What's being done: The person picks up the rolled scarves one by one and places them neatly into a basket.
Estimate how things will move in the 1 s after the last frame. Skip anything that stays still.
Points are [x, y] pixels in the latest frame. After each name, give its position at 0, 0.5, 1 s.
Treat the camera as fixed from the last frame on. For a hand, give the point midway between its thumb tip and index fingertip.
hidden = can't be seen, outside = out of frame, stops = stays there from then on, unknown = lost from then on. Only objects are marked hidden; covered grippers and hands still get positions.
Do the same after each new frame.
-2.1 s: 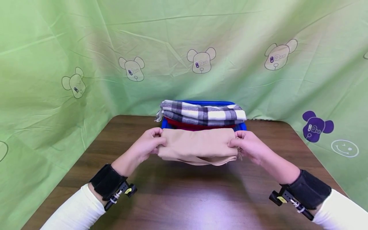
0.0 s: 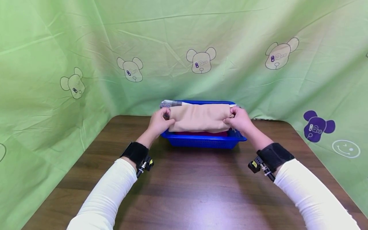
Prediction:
beige folded scarf: [200, 118] [201, 133] [202, 133]
right hand: [229, 120] [230, 128] [230, 129]

